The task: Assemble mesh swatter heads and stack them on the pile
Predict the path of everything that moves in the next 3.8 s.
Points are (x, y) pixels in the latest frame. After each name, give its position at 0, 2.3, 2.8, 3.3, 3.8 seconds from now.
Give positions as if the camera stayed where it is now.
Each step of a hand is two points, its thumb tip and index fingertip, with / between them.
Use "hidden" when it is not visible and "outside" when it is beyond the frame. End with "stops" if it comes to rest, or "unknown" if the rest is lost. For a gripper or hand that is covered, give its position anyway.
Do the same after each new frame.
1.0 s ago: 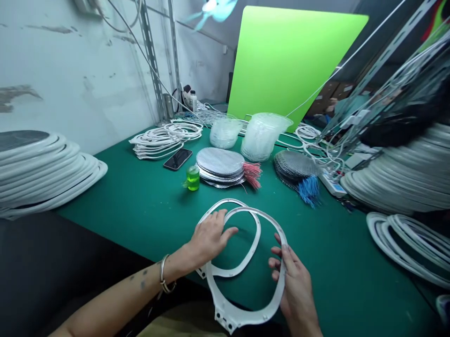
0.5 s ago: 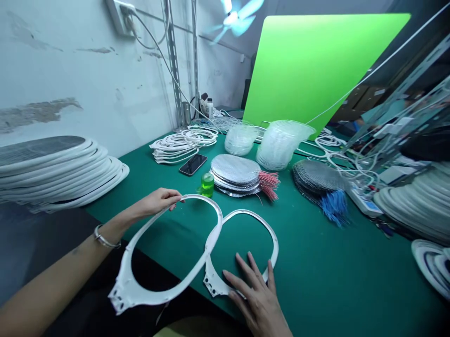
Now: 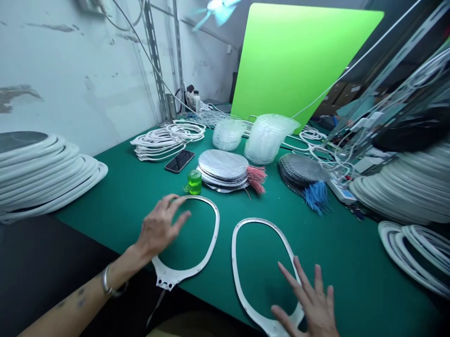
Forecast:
white plastic swatter frame: (186, 239) (202, 243) stops
white plastic swatter frame: (266, 273) (276, 255) stops
right hand: (272, 301)/(277, 267) (324, 167)/(325, 170) (325, 175)/(323, 179) unknown

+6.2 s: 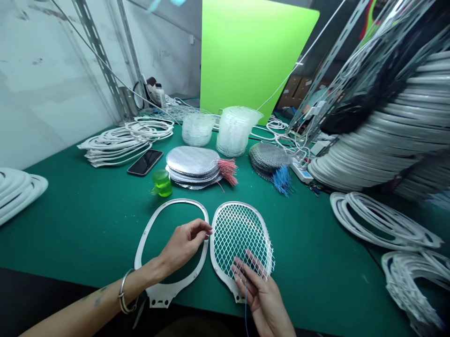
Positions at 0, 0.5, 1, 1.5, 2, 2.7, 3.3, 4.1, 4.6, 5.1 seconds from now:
clear ribbed plastic spacer: hidden hidden hidden hidden hidden hidden hidden (235, 111) (246, 224) (246, 238)
left hand: (208, 230)/(214, 232) (230, 241)/(237, 235) (228, 243)/(236, 227) (227, 242)/(234, 225) (247, 329)/(253, 326) (245, 305)/(253, 313) (235, 265)/(241, 240) unknown
right hand: (244, 259)/(249, 252) (240, 255)/(247, 251) (257, 270)/(249, 269) (237, 265)/(232, 234) (240, 278)/(233, 236) unknown

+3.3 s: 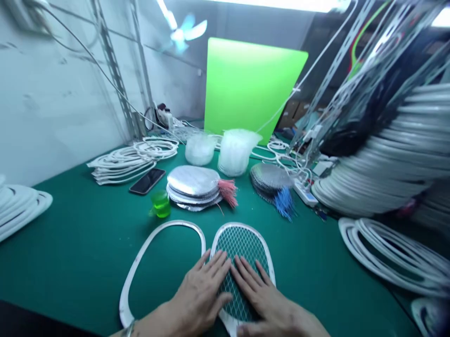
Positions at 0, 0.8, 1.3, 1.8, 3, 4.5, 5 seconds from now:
clear ribbed plastic spacer: hidden (237, 135) (249, 258) (245, 272) (240, 278) (239, 266) (239, 266)
right hand: (238, 336)/(226, 271) (240, 127)/(242, 128) (253, 279)/(240, 278) (251, 303)/(237, 301) (248, 252)/(244, 240) outside outside

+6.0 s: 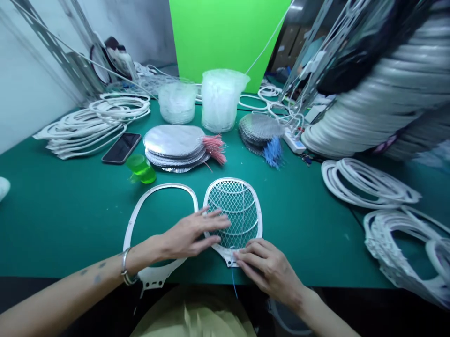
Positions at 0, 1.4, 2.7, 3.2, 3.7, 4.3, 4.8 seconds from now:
white plastic swatter frame: (233, 217) (286, 228) stops
metal mesh with blue wire: (233, 215) (286, 227) stops
metal mesh with blue wire: hidden (263, 121) (212, 206) (211, 210) (212, 211) (209, 207) (207, 208)
clear ribbed plastic spacer: (233, 215) (286, 225) stops
left hand: (218, 239)/(232, 222) (240, 146)/(244, 154) (153, 230)/(153, 207) (156, 223)/(161, 215) (197, 215)/(196, 197) (193, 216)/(194, 196) (202, 288)/(212, 280)
right hand: (242, 258)/(233, 255) (284, 99)/(284, 102) (202, 233)/(211, 221) (197, 229)/(207, 224) (197, 229)/(206, 226) (197, 239)/(193, 213) (197, 240)/(187, 216)

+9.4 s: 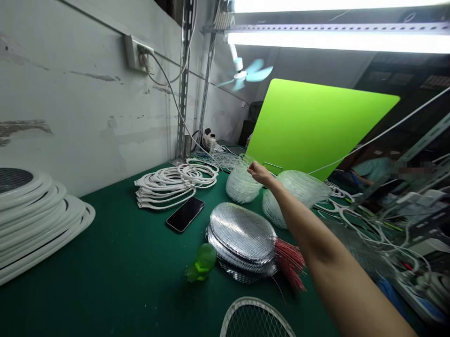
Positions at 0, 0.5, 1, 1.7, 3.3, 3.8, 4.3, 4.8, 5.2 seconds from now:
clear ribbed plastic spacer: (244, 169) (263, 237) outside outside outside outside outside outside outside
right hand: (246, 172)/(248, 169) (268, 291)/(256, 263) unknown

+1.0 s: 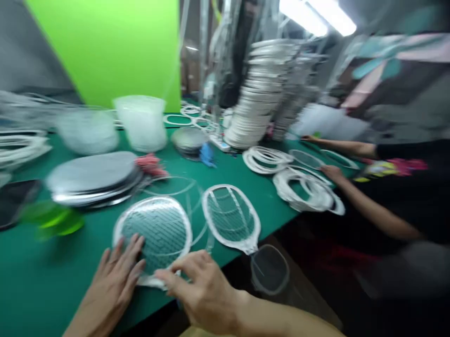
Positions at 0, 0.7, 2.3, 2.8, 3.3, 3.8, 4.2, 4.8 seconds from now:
clear ribbed plastic spacer: (171, 223) (163, 237) (162, 234) (166, 237) (163, 237) (158, 235) stops
left hand: (135, 267)/(140, 241) (143, 199)/(146, 202) (148, 203)/(153, 201) (147, 201)/(150, 199) (148, 198)/(147, 198) (146, 284)/(161, 278) (148, 284)/(163, 275) (155, 292)/(171, 272)
right hand: (172, 294)/(154, 276) (172, 282)/(143, 275) (162, 274)/(158, 264) (156, 200)/(163, 199) (158, 197)/(168, 196) (185, 289)/(168, 285) (185, 284)/(169, 283) (176, 263)/(185, 260)

